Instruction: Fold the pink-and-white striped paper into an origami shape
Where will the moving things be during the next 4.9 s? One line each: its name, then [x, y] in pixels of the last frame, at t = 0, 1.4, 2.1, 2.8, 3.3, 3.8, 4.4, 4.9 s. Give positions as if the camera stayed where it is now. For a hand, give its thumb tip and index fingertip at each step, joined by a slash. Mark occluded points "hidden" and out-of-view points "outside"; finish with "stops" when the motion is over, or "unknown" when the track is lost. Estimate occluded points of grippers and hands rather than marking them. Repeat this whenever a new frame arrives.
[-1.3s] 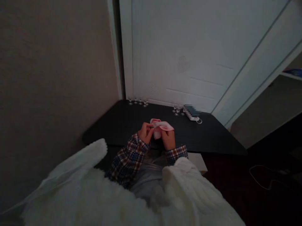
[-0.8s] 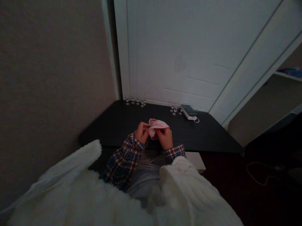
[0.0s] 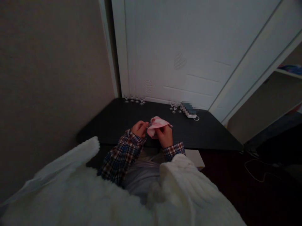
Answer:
pink-and-white striped cloth: [158, 124] [160, 123] [157, 125] [158, 114] [166, 105] [164, 105] [165, 104] [163, 108]
right hand: [155, 126]/[154, 124] [158, 127]/[158, 124] [157, 124]/[156, 119] [155, 120]/[151, 113] [165, 106]/[163, 103] [164, 106]/[163, 103] [162, 106]/[162, 102] [162, 107]/[163, 105]

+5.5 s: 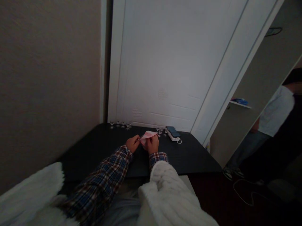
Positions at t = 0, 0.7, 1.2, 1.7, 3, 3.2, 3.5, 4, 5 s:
left hand: [141, 140]/[139, 142] [140, 139]/[141, 141] [136, 136]/[137, 142] [141, 139]/[141, 138] [142, 140]/[141, 141] [142, 140]/[141, 140] [141, 139]/[140, 141] [142, 139]/[141, 142] [136, 137]/[136, 138]

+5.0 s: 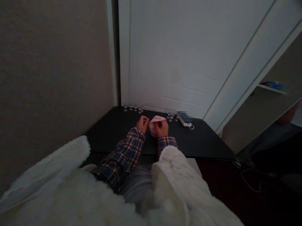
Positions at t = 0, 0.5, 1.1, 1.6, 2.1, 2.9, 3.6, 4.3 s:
left hand: [148, 120]/[148, 120] [151, 124]/[152, 122] [150, 123]/[150, 121] [149, 122]/[150, 121] [153, 123]/[152, 125] [154, 125]/[152, 126] [153, 121]/[152, 127] [153, 122]/[153, 124]
right hand: [155, 122]/[157, 121] [159, 121]/[160, 120] [157, 120]/[158, 119] [157, 120]/[157, 119] [159, 120]/[159, 120] [159, 120]/[160, 119] [162, 120]/[161, 121] [159, 119]/[159, 121]

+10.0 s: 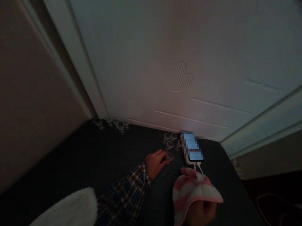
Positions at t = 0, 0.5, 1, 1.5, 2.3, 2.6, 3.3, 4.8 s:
pink-and-white striped cloth: [193, 190] [186, 206] [180, 199] [179, 200] [138, 203] [137, 203] [137, 205] [139, 200]
small clear shot glass: [122, 129] [122, 129] [119, 130] [115, 144] [128, 198] [123, 201] [125, 205] hidden
left hand: [167, 162]/[167, 160] [121, 134]/[114, 132] [123, 131]/[121, 130] [118, 146]/[116, 145] [128, 198]/[129, 195] [129, 201]/[129, 193] [127, 203]/[128, 197] [129, 202]/[132, 193]
right hand: [204, 183]/[197, 175] [191, 204]/[191, 190] [183, 197]/[185, 185] [184, 199]/[185, 182] [139, 200]/[140, 186] [139, 195]/[141, 190] [140, 200]/[142, 191] [143, 195]/[145, 182]

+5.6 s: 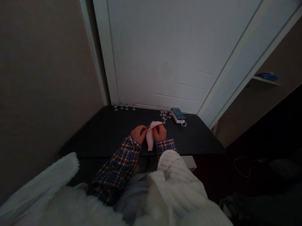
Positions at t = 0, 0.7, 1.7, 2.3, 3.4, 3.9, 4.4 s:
pink-and-white striped cloth: [152, 132] [151, 131] [152, 129] [152, 124] [151, 127] [152, 128] [154, 128]
small clear shot glass: hidden hidden [147, 126] [146, 117] [144, 124] [145, 126] [146, 126]
left hand: [147, 130]/[147, 131] [147, 129]/[147, 132] [147, 128]/[145, 132] [146, 120]/[146, 120] [149, 125]/[146, 122] [152, 127]/[150, 123] [151, 124]/[149, 127]
right hand: [154, 126]/[153, 124] [153, 126]/[153, 125] [154, 126]/[154, 124] [155, 121]/[155, 118] [152, 123]/[150, 124] unknown

